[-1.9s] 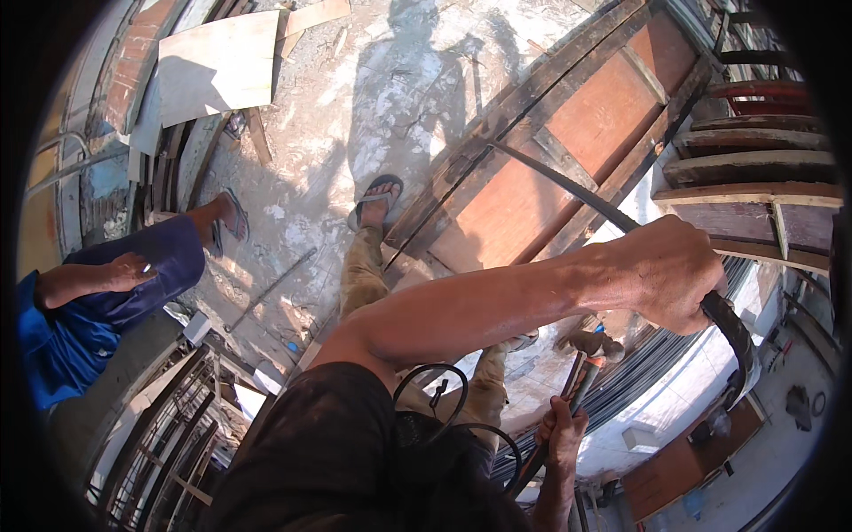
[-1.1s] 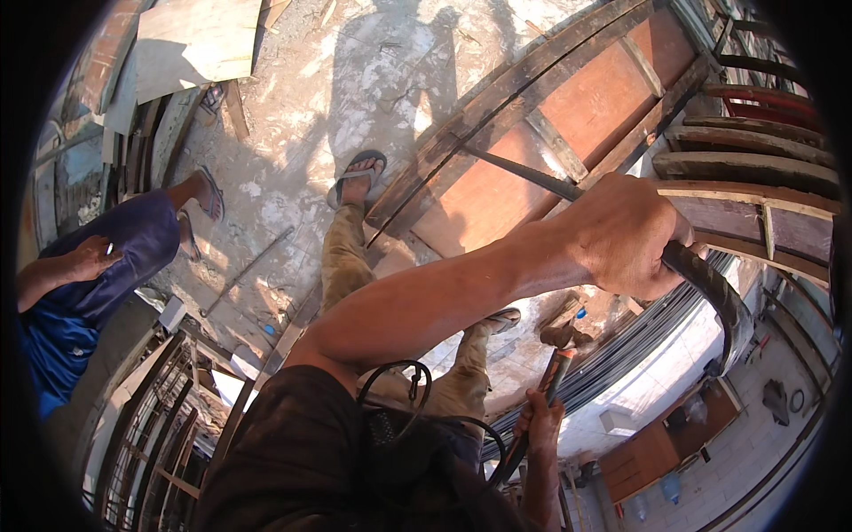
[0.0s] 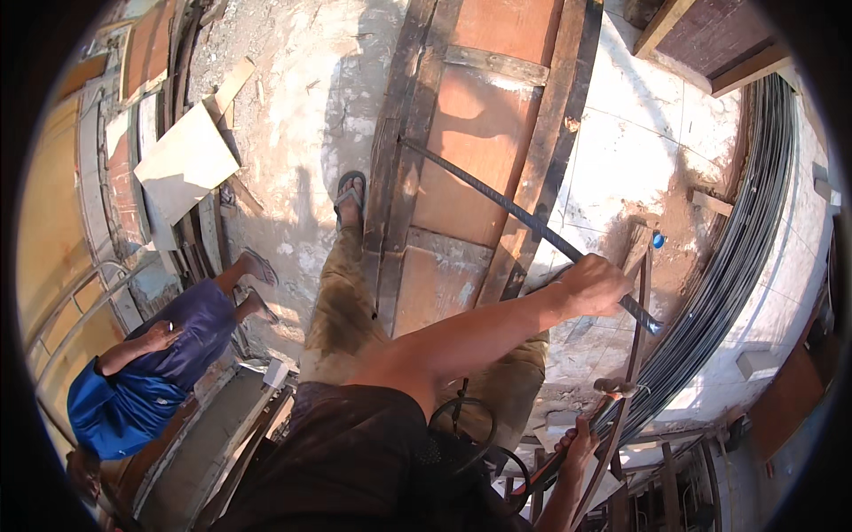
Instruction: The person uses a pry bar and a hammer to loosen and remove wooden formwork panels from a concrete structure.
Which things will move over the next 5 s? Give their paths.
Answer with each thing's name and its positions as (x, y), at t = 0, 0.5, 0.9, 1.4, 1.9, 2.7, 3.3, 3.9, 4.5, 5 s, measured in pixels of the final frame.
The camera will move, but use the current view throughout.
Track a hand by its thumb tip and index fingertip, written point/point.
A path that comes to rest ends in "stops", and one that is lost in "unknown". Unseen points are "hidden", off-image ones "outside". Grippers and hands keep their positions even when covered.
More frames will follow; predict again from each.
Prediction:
long steel pry bar: (522, 215) (510, 237) (493, 152) (330, 212) (399, 220) (524, 239) (526, 238) (402, 155) (323, 157) (415, 164)
claw hammer: (590, 423) (564, 431) (588, 402) (515, 445) (543, 383) (575, 414) (628, 417) (723, 354) (689, 161) (701, 136)
dark wooden beam with blunt end: (371, 266) (371, 266) (371, 266) (371, 266) (371, 266) (371, 266) (371, 266) (305, 328) (309, 263) (307, 280)
left hand: (611, 302)/(611, 289) (580, 319)/(580, 315) (651, 223)/(641, 212) (366, 362)/(390, 327) (491, 279)/(475, 273) (595, 281)/(592, 274) (583, 266)/(578, 262) (358, 66)/(372, 78) (231, 219)/(285, 248) (420, 255)/(462, 254)
right hand: (580, 417)/(579, 427) (562, 428)/(554, 436) (568, 402)/(568, 417) (510, 357)/(516, 372) (515, 378)/(521, 392) (570, 412)/(570, 423) (624, 419)/(622, 428) (719, 365)/(718, 376) (693, 163)/(696, 163) (726, 152)/(716, 134)

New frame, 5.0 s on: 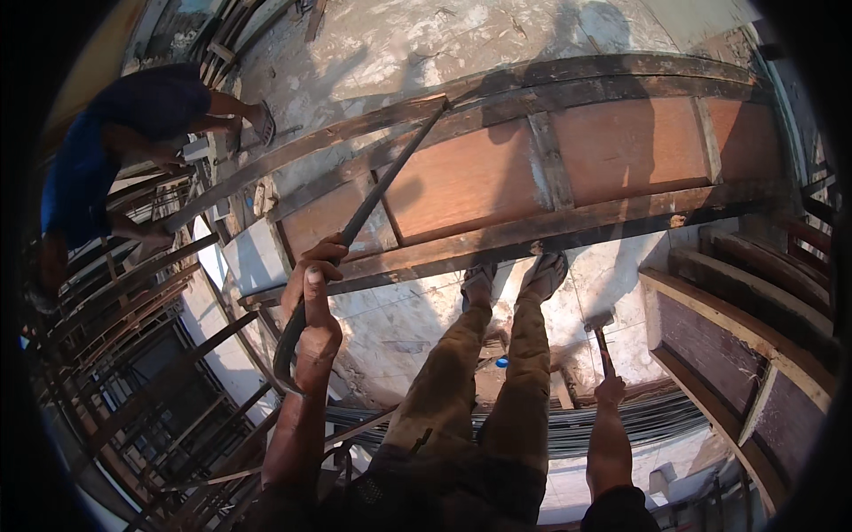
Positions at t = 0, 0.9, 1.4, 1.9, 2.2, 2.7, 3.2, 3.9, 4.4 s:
long steel pry bar: (369, 206) (441, 205) (498, 85) (540, 40) (557, 50) (566, 204) (564, 207) hidden (767, 107)
dark wooden beam with splintered end: (612, 66) (612, 66) (612, 66) (612, 66) (605, 63) (598, 67) (614, 62) (629, 42) (629, 42)
left hand: (309, 267)/(336, 277) (528, 238)/(518, 218) (706, 107)/(655, 108) (689, 50)/(660, 58) (673, 67)/(650, 69) (583, 293)/(598, 254) (525, 302)/(522, 257) (623, 229)/(622, 189) (421, 332)/(415, 325)
right hand: (603, 385)/(613, 370) (511, 354)/(549, 315) unknown

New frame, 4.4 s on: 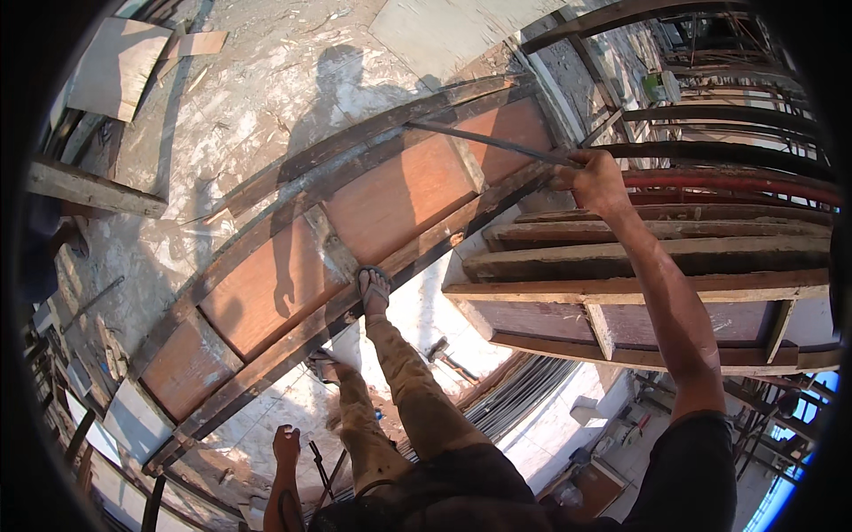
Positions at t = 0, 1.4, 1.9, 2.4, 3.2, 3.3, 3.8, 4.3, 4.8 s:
long steel pry bar: (499, 142) (542, 83) (540, 74) (523, 139) (542, 125) (547, 100) (517, 151) (485, 181) (547, 147)
dark wooden beam with splintered end: (373, 129) (364, 129) (365, 127) (372, 121) (385, 121) (382, 123) (367, 126) (360, 113) (416, 105)
left hand: (298, 430)/(290, 427) (319, 447)/(320, 444) (319, 442)/(320, 439) (321, 433)/(322, 430) (303, 419)/(305, 418) (318, 420)/(319, 417) (300, 434)/(302, 431) (302, 435)/(303, 434) (331, 409)/(331, 408)
right hand: (558, 172)/(564, 166) (624, 80)/(618, 70) (606, 66)/(602, 56) (579, 195)/(581, 179) (587, 154)/(589, 144) (596, 109)/(596, 102) (541, 194)/(552, 183) (485, 265)/(494, 260) (576, 190)/(574, 185)

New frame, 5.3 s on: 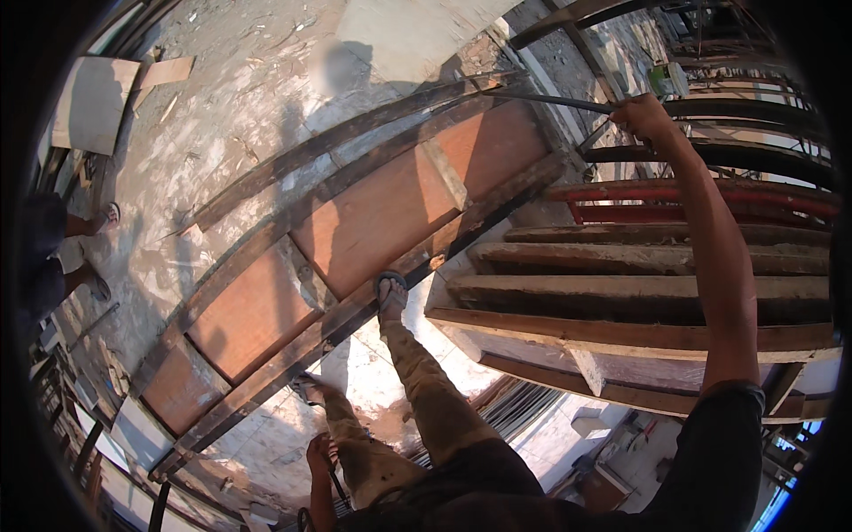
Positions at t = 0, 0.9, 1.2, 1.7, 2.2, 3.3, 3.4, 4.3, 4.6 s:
long steel pry bar: (556, 100) (499, 174) (521, 154) (550, 100) (524, 161) (400, 327) (379, 340) (255, 496) (256, 504)
dark wooden beam with splintered end: (346, 133) (349, 103) (362, 113) (347, 119) (351, 121) (316, 130) stops
left hand: (321, 436)/(324, 433) (318, 435)/(319, 434) (311, 419)/(312, 418) (325, 426)/(327, 425) (322, 421)/(323, 416) (343, 414)/(323, 398) (347, 415)/(319, 396) (299, 491)/(285, 480) (324, 499)/(319, 491)
right hand: (612, 114)/(613, 113) (499, 267)/(510, 254) (538, 213)/(548, 200) (592, 126)/(593, 122) (522, 234)/(534, 220) (483, 431)/(476, 402) (475, 446)/(468, 415) outside/(305, 517) outside/(303, 523)

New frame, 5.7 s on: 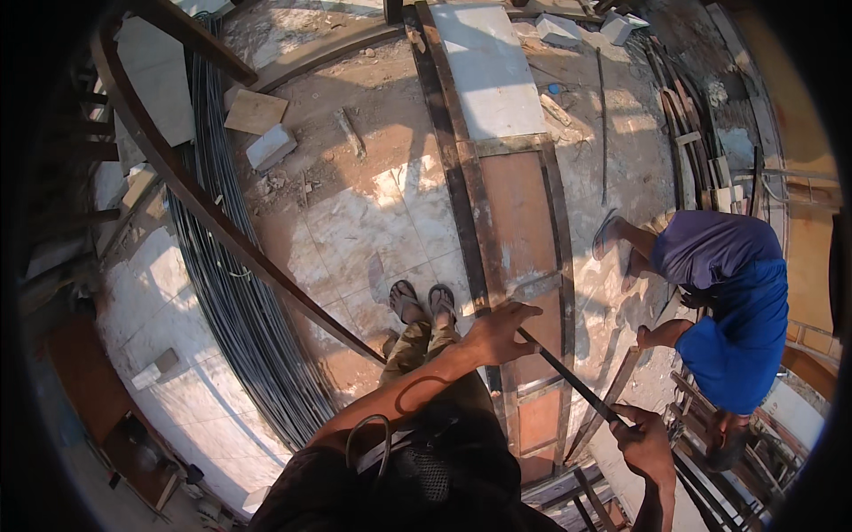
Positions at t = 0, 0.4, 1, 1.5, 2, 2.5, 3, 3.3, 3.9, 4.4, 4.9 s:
long steel pry bar: (546, 355) (518, 236) (472, 177) (437, 169) (521, 147) (476, 175) (562, 134) (478, 162) (574, 115) (536, 123) (396, 216)
white plywood panel with timber edge: (489, 69) (489, 69) (489, 69) (489, 69) (489, 69) (489, 69) (489, 69) (489, 69) (491, 68) (499, 49) (499, 49)
left hand: (534, 346)/(537, 312) (561, 294)/(537, 281) (488, 211)/(472, 201) (417, 228)/(420, 223) (533, 196)/(527, 190) (474, 223)/(477, 214) (585, 162)/(582, 165) (481, 197)/(479, 193) (573, 138)/(567, 134) (532, 163)/(536, 152) (434, 146)/(456, 139)
right hand: (618, 423)/(615, 412) (623, 349)/(608, 340) (494, 277)/(490, 277) (400, 239)/(419, 244) (627, 163)/(608, 178) (531, 223)/(520, 230) (676, 136)/(658, 148) (489, 198)/(500, 212) (660, 91)/(657, 101) (607, 127)/(609, 145) (334, 283)/(324, 301)

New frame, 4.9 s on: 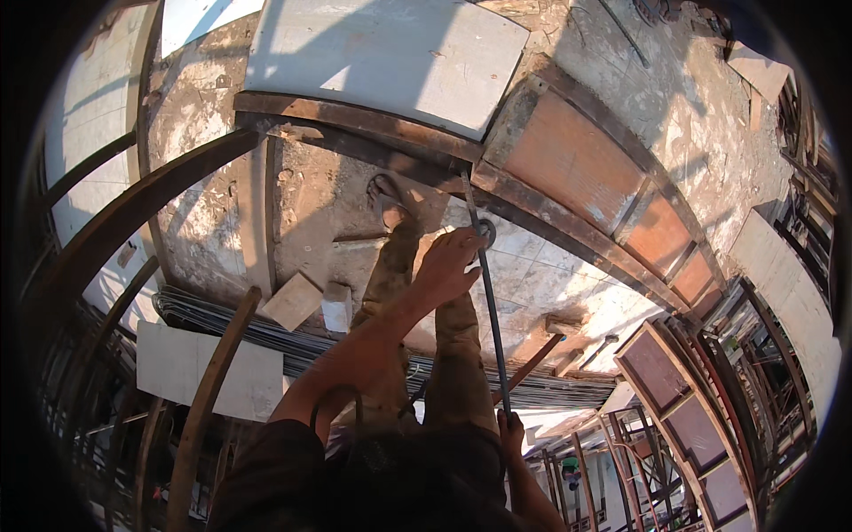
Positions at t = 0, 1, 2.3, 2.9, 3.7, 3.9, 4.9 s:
long steel pry bar: (487, 293) (484, 301) (484, 244) (484, 231) (478, 275) (480, 339) (320, 266)
white plywood panel with timber edge: (386, 60) (411, 68) (231, 42) (196, 5) (117, 106) (122, 127) (122, 127)
left hand: (473, 271)/(481, 239) (364, 156)/(387, 120) (188, 146)/(205, 104) (303, 61)/(173, 91) (301, 141)/(179, 134) (345, 215)/(291, 217) (294, 194)/(317, 195)
right hand: (501, 411)/(502, 419) (501, 395)/(505, 407) (501, 368)/(506, 385) (506, 372)/(513, 389) (576, 429)/(580, 442) (550, 463)/(554, 465) (399, 408)/(414, 410)

